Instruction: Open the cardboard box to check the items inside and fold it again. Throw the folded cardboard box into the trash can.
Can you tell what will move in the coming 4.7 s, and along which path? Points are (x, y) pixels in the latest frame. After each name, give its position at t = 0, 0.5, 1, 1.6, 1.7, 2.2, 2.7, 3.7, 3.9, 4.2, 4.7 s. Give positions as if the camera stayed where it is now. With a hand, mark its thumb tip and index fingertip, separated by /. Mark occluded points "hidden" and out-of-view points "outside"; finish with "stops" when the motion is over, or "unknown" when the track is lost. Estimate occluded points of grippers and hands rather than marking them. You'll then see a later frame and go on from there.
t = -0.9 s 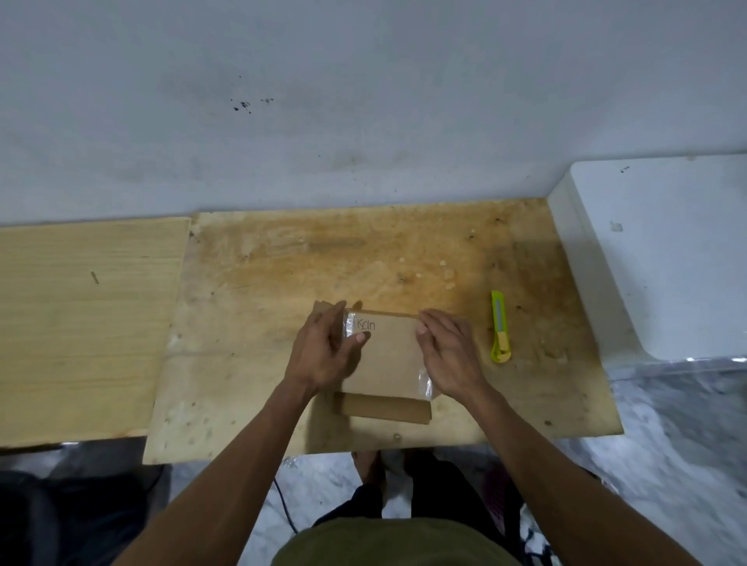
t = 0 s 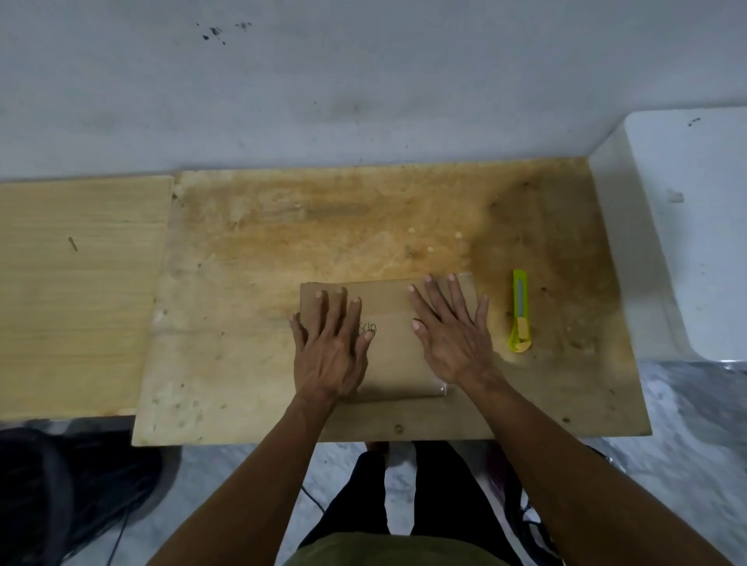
brown cardboard box: (390, 337) (391, 335) (394, 333) (389, 333) (388, 333) (397, 323) (568, 387) outside outside outside outside
left hand: (368, 329)/(354, 295) (370, 329)/(317, 301) (383, 321)/(348, 284) (372, 325)/(356, 293) (374, 326)/(358, 296) (370, 300)/(368, 276) (549, 339)/(526, 300) outside outside (644, 554)/(623, 525) outside
right hand: (418, 319)/(418, 285) (430, 314)/(465, 287) (424, 319)/(425, 291) (404, 323)/(423, 297) (403, 322)/(424, 298) (408, 313)/(455, 289) (632, 380)/(676, 363) outside outside outside outside

